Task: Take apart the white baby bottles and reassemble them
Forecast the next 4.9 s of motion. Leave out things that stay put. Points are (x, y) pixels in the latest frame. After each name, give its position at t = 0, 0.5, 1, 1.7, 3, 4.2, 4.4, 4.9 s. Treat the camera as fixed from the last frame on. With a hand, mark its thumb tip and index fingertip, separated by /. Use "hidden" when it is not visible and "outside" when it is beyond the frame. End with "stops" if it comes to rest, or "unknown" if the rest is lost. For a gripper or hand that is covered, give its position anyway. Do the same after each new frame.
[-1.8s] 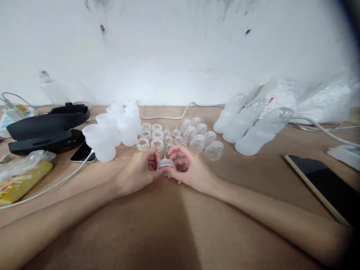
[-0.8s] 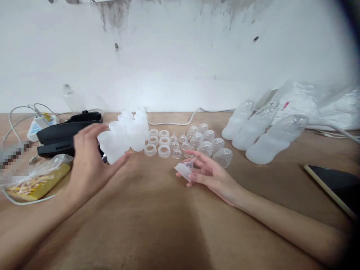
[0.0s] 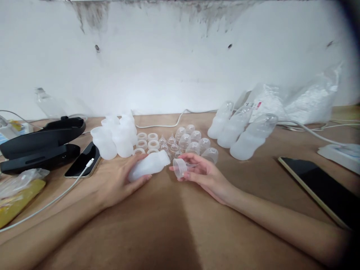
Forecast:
white baby bottle body: (149, 164) (151, 172) (153, 176) (155, 174) (157, 175) (144, 157) (142, 155) (142, 158)
screw ring with clear nipple: (181, 168) (182, 165) (180, 173) (181, 174) (183, 174) (166, 146) (163, 144) (165, 148)
clear dome cap: (210, 155) (210, 155) (210, 155) (210, 155) (210, 155) (213, 161) (197, 157) (186, 157)
left hand: (147, 174)/(146, 155) (146, 181)/(149, 164) (151, 187)/(155, 169) (148, 182)/(148, 162) (145, 188)/(148, 164) (139, 169)/(138, 151) stops
right hand: (183, 174)/(180, 160) (182, 175)/(179, 156) (179, 185)/(176, 164) (178, 184)/(178, 168) (179, 183)/(178, 167) (209, 161)/(217, 160) (200, 160)/(195, 154) (192, 160)/(185, 155)

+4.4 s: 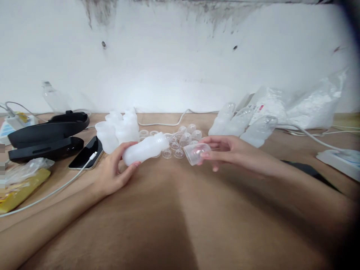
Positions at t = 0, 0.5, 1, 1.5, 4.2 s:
white baby bottle body: (144, 149) (144, 152) (141, 156) (150, 167) (266, 158)
screw ring with clear nipple: (165, 140) (166, 144) (165, 150) (174, 163) hidden
clear dome cap: (197, 154) (187, 153) (188, 152) (184, 162) hidden
left hand: (139, 161)/(138, 145) (139, 162)/(139, 147) (136, 162)/(135, 150) (144, 175)/(145, 159) (153, 198)/(162, 169)
right hand: (200, 157)/(196, 151) (192, 157)/(186, 152) (193, 156)/(187, 149) (186, 172)/(182, 155) (226, 168)/(218, 129)

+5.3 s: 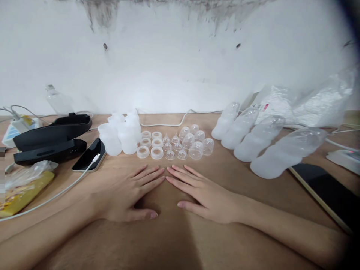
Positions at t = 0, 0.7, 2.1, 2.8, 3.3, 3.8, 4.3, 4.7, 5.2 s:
translucent screw ring: (157, 153) (157, 153) (157, 171) (162, 173) (166, 177) (168, 178) (168, 169) (167, 173) (169, 169)
clear silicone nipple: (182, 154) (182, 154) (175, 165) (167, 169) (166, 176) (168, 177) (168, 172) (168, 177) (169, 170)
left hand: (155, 218)/(167, 176) (156, 203)/(164, 168) (158, 179)/(161, 163) (165, 184)/(163, 168) (166, 186)/(165, 173) (167, 172)/(166, 175) (169, 176)/(164, 170) (167, 178)/(161, 178) (169, 167)/(167, 166)
right hand: (179, 207)/(166, 178) (180, 192)/(172, 166) (176, 171)/(170, 162) (176, 178)/(164, 177) (170, 171)/(166, 161) (167, 172)/(165, 172) (170, 175)/(171, 167) (170, 177)/(172, 172) (169, 165)/(169, 165)

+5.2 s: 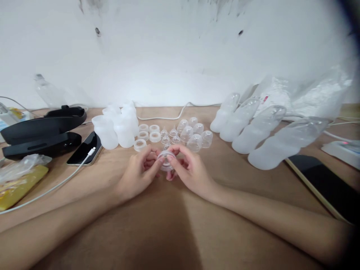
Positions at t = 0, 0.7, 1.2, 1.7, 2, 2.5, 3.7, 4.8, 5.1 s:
translucent screw ring: (166, 160) (166, 162) (164, 158) (163, 157) (162, 159) (163, 160) (163, 161) (170, 152) (173, 149)
clear silicone nipple: (166, 162) (166, 163) (164, 161) (163, 161) (163, 163) (163, 163) (164, 163) (173, 152) (175, 149)
left hand: (166, 159)/(164, 159) (167, 155)/(163, 162) (167, 163)/(159, 160) (166, 161)/(158, 157) (161, 164)/(159, 158) (160, 163)/(161, 158) (161, 158)/(162, 157) (136, 130)/(126, 107) (130, 130)/(122, 105)
right hand: (166, 157)/(166, 157) (165, 155)/(165, 159) (164, 165)/(170, 156) (164, 162)/(169, 156) (163, 165)/(169, 156) (165, 165)/(169, 158) (167, 157)/(166, 158) (176, 156)/(168, 144) (178, 152)/(171, 146)

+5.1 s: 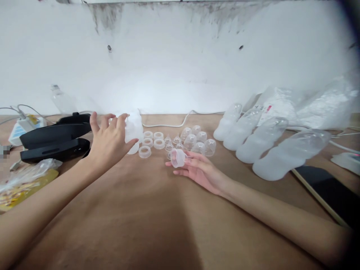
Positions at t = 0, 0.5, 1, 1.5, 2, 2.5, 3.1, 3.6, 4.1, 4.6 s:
translucent screw ring: (177, 157) (186, 156) (189, 154) (187, 155) (181, 166) (181, 165) (184, 163) stops
clear silicone nipple: (179, 157) (188, 157) (190, 154) (188, 155) (189, 165) (191, 165) (193, 164) stops
white baby bottle body: (132, 138) (158, 158) (155, 156) (158, 158) (157, 168) (161, 165) (161, 162) stops
left hand: (136, 137)/(130, 115) (165, 166)/(160, 146) (158, 166)/(156, 151) (160, 170)/(159, 152) (156, 174)/(158, 161) (156, 174)/(165, 157) (157, 172)/(158, 153) (156, 173)/(158, 153) (156, 170)/(158, 150) (156, 173)/(162, 149)
right hand: (182, 160)/(176, 154) (193, 158)/(185, 154) (195, 153)/(186, 150) (193, 157)/(185, 150) (184, 174)/(180, 160) (180, 176)/(178, 159) (181, 173)/(178, 156) stops

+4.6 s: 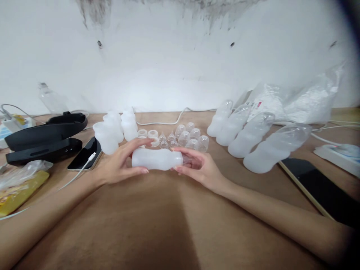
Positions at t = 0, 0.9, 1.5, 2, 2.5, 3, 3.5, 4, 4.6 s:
translucent screw ring: (178, 159) (164, 141) (155, 138) (159, 143) (164, 151) (164, 152) (165, 153) (166, 154) (172, 156)
clear silicone nipple: (186, 160) (172, 138) (162, 135) (166, 141) (171, 150) (172, 150) (173, 152) (174, 154) (180, 155)
white baby bottle body: (154, 159) (142, 146) (136, 147) (139, 149) (143, 155) (143, 155) (144, 155) (144, 156) (148, 160)
clear dome cap: hidden (193, 145) (184, 144) (183, 146) (184, 146) (182, 149) (181, 153) (179, 155) (179, 156)
left hand: (149, 170)/(155, 146) (142, 156)/(138, 140) (136, 150)/(133, 143) (139, 153)/(136, 145) (143, 161)/(141, 148) (144, 160)/(142, 148) (144, 162)/(143, 149) (145, 162)/(143, 150) (150, 167)/(146, 154)
right hand: (175, 168)/(171, 151) (190, 146)/(189, 133) (192, 141)/(184, 137) (191, 145)/(186, 141) (186, 153)/(184, 141) (179, 158)/(178, 147) (175, 163)/(175, 150) (180, 161)/(175, 146) (180, 161)/(174, 146)

